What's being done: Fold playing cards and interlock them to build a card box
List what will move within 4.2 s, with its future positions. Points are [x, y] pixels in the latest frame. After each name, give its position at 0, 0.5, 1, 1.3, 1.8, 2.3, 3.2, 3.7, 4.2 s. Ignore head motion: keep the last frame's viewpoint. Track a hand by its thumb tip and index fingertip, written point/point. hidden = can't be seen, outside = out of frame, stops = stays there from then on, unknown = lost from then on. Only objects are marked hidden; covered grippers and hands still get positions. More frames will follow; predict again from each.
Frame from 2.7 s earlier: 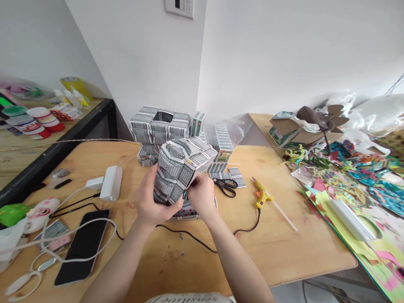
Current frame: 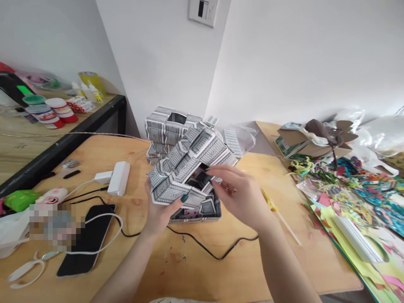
patterned card box with rectangular opening: [188, 170] [187, 168] [189, 171] [189, 171] [181, 169] [173, 168] [193, 181] [164, 176] hidden
folded gray-backed card piece: hidden hidden hidden [199, 187] [235, 182] [206, 188] hidden hidden hidden
right hand: [220, 182]/[208, 177] [198, 179]/[200, 181] [198, 184]/[198, 185] [202, 182]/[201, 186] [246, 196]/[243, 194] [213, 199]/[213, 189] [216, 204]/[211, 204] [221, 202]/[217, 200] [228, 201]/[222, 197]

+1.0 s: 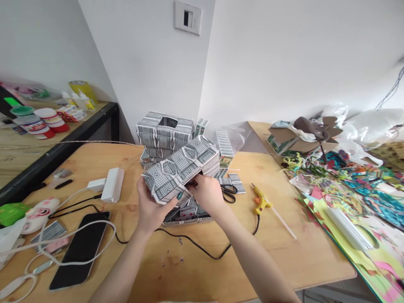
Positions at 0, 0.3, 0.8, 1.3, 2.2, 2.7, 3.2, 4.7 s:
patterned card box with rectangular opening: [182, 173] [182, 173] [174, 172] [165, 170] [186, 183] [157, 180] hidden [140, 183]
folded gray-backed card piece: hidden [191, 188] [225, 180] [199, 189] hidden hidden hidden hidden
right hand: [191, 185]/[191, 186] [194, 182]/[194, 187] [236, 193]/[233, 192] [207, 199]/[207, 189] [210, 204]/[206, 204] [214, 201]/[211, 200] [222, 200]/[216, 197] [215, 200]/[217, 191]

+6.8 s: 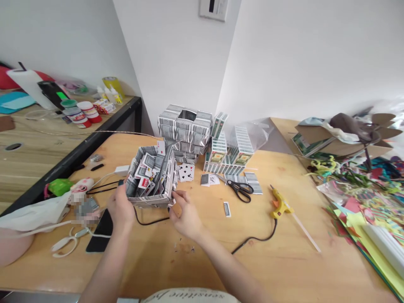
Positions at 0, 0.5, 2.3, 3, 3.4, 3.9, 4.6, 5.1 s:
yellow hot glue gun: [280, 203] [280, 203] hidden [229, 185] stops
left hand: [124, 185]/[134, 182] [138, 198]/[121, 188] [199, 180]/[203, 175] [197, 178]/[200, 180] [200, 180]/[204, 183] stops
right hand: [172, 213]/[171, 193] [161, 222]/[167, 189] unknown

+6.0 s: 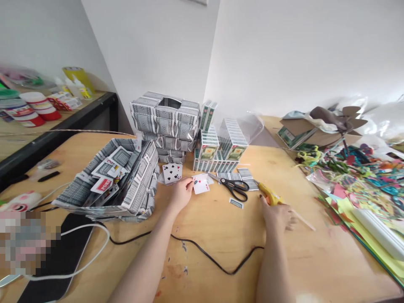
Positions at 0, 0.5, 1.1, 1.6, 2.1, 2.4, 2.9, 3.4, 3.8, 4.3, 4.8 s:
short folded playing card with red marks: [201, 185] [202, 186] [207, 195] [207, 193] [207, 193] [207, 196] [208, 198] [209, 201] [208, 203] [212, 207] [212, 204]
narrow playing card strip: [236, 203] [235, 202] [220, 196] [227, 197] [219, 196] [221, 196] [222, 197] [222, 196] [218, 199] [218, 198] [219, 191]
left hand: [193, 183]/[196, 186] [194, 185]/[197, 185] [202, 189]/[205, 189] [201, 188]/[204, 187] [201, 188]/[205, 187] [202, 189]/[207, 188] [203, 191]/[210, 190] [209, 194]/[214, 199] [213, 200]/[210, 195] [216, 200]/[216, 198] [214, 194]/[215, 200]
right hand: [266, 198]/[283, 204] [240, 204]/[237, 202] [222, 197]/[220, 194] [227, 196]/[229, 200] [221, 198]/[221, 197] [221, 196]/[221, 196] [220, 196]/[221, 197] [219, 197]/[220, 198] [218, 199]/[218, 200] [222, 196]/[220, 195] [227, 191]/[221, 197]

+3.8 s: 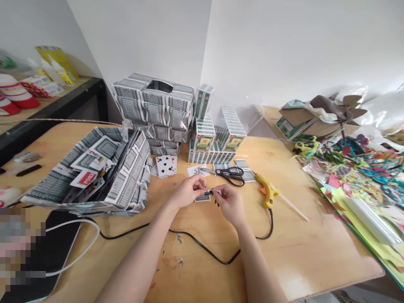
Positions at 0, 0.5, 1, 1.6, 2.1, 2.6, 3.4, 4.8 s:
short folded playing card with red marks: [203, 196] [207, 199] [207, 197] [209, 195] [191, 174] hidden hidden hidden
narrow playing card strip: [213, 192] [213, 191] [214, 184] [210, 178] [204, 156] hidden hidden hidden
joker playing card: [198, 171] [198, 171] [198, 171] [198, 171] [198, 171] [198, 171] [198, 172] [211, 173]
spades playing card: [167, 165] [167, 165] [167, 165] [167, 165] [167, 165] [167, 165] [167, 163] [197, 173]
left hand: [208, 193]/[205, 188] [211, 192]/[211, 190] [209, 186]/[210, 192] [208, 184]/[206, 192] unknown
right hand: [214, 192]/[213, 192] [217, 189]/[215, 188] [223, 184]/[217, 189] [212, 190]/[215, 198] [199, 173]/[197, 182] [195, 156]/[189, 169] [207, 180]/[203, 175] [220, 172]/[215, 177]

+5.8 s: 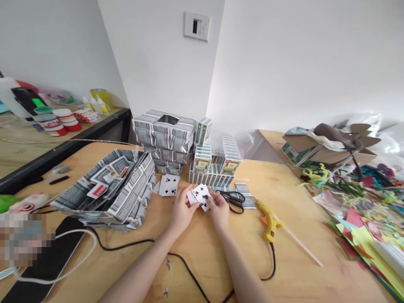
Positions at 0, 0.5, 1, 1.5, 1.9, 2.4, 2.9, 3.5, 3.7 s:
joker playing card: [202, 200] [191, 202] [190, 197] [190, 201] stops
spades playing card: [201, 194] [200, 200] stops
left hand: [197, 202]/[192, 186] [193, 198]/[188, 185] [192, 197]/[192, 198] stops
right hand: [208, 198]/[209, 194] [207, 196]/[203, 198] [204, 200]/[203, 202] [204, 201]/[204, 200] [203, 202]/[203, 199] [202, 203]/[203, 199] [203, 202]/[203, 197] [203, 203]/[200, 204] [203, 202]/[200, 205]

